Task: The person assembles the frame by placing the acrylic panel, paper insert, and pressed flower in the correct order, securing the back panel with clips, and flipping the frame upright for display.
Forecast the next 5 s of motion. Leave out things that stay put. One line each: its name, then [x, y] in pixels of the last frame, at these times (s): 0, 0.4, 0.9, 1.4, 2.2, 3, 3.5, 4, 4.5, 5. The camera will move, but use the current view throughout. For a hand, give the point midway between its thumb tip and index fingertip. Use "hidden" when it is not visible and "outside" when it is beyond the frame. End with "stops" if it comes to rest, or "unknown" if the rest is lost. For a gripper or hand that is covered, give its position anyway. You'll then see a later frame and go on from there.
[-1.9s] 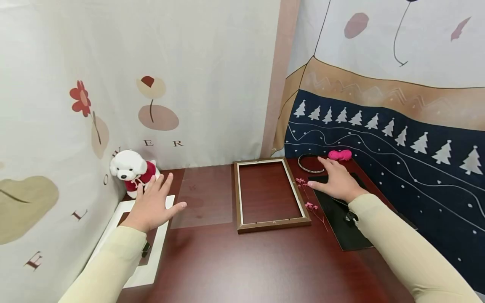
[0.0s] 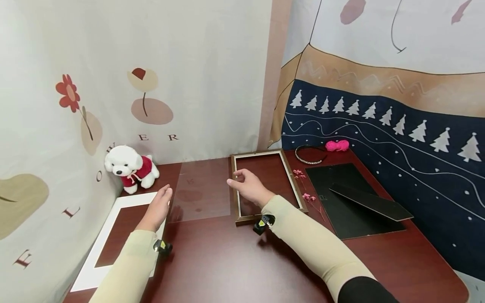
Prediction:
clear acrylic panel: [202, 188] [202, 188] [203, 187] [203, 187] [201, 187] [198, 187] [199, 187] [212, 186] [234, 182] [256, 181]
left hand: [163, 186] [164, 188] [165, 187] [158, 186] [163, 197] [159, 198] [161, 195] [177, 192] [199, 189] [221, 190]
right hand: [224, 178] [212, 183] [205, 187] [205, 187] [207, 187] [216, 182] [226, 183] [238, 183] [257, 180] [276, 179]

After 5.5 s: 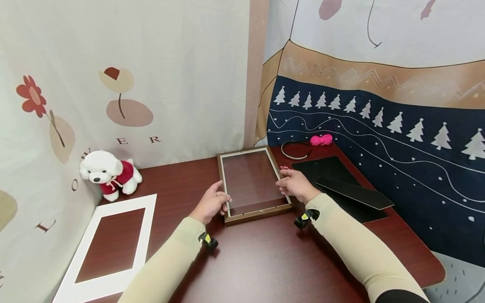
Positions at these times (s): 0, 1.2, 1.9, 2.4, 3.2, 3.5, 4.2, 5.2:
clear acrylic panel: [251, 178] [251, 182] [250, 182] [242, 184] stops
wooden picture frame: [252, 183] [252, 183] [250, 183] [242, 185] stops
left hand: [219, 189] [220, 201] [219, 207] [209, 209] [174, 206] [148, 211] [96, 222] [129, 222]
right hand: [272, 177] [272, 182] [270, 191] [264, 195] [267, 197] stops

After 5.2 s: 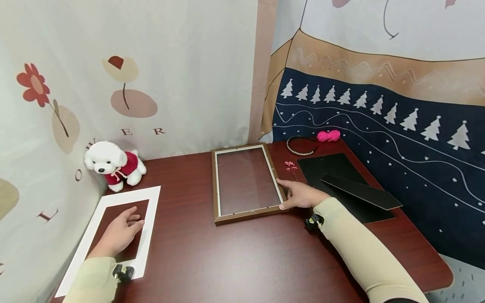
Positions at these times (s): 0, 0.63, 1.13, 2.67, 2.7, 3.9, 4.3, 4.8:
white paper mat insert: [116, 233] [140, 223] [141, 223] [143, 222] [143, 222] [154, 214] [165, 202] [187, 190]
left hand: [132, 214] [156, 204] [127, 203] [102, 230] [102, 230] [110, 209] [122, 201] [146, 190]
right hand: [271, 194] [271, 194] [271, 194] [271, 194] [271, 194] [271, 194] [269, 191] [254, 186]

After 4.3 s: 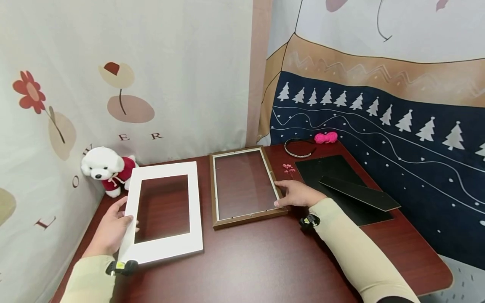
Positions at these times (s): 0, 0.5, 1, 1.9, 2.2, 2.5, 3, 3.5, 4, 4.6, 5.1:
white paper mat insert: [163, 206] [186, 194] [198, 182] [223, 174] [227, 170] [232, 166] [241, 166] [244, 173] [244, 176] stops
left hand: [120, 206] [144, 195] [159, 188] [181, 173] [186, 170] [193, 172] [205, 188] [209, 193] [211, 195] [213, 200] [213, 203]
right hand: [268, 193] [252, 189] [240, 189] [246, 183] [251, 181] [255, 179] [262, 179] [264, 182] [263, 183] [261, 187] [262, 191]

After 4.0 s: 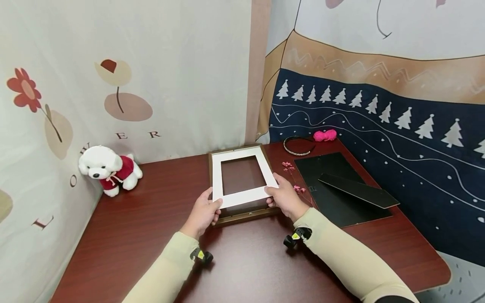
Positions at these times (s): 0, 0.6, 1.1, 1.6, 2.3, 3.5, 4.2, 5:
left hand: [210, 194] [212, 199] [212, 202] [212, 204] [210, 206] [208, 208] stops
right hand: [263, 181] [261, 186] [262, 190] [267, 193] [266, 193] [267, 197] [279, 184] [302, 199]

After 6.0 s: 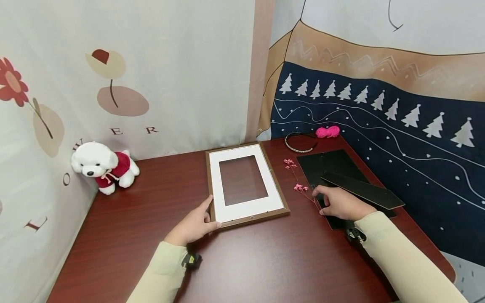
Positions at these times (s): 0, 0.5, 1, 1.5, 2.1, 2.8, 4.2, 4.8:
pink pressed flower sprig: [307, 196] [307, 196] [307, 197] [307, 196] [289, 182] [247, 174] [234, 179] [234, 180]
right hand: [310, 206] [307, 207] [305, 207] [306, 207] [288, 192] [245, 183] [229, 185] [241, 176]

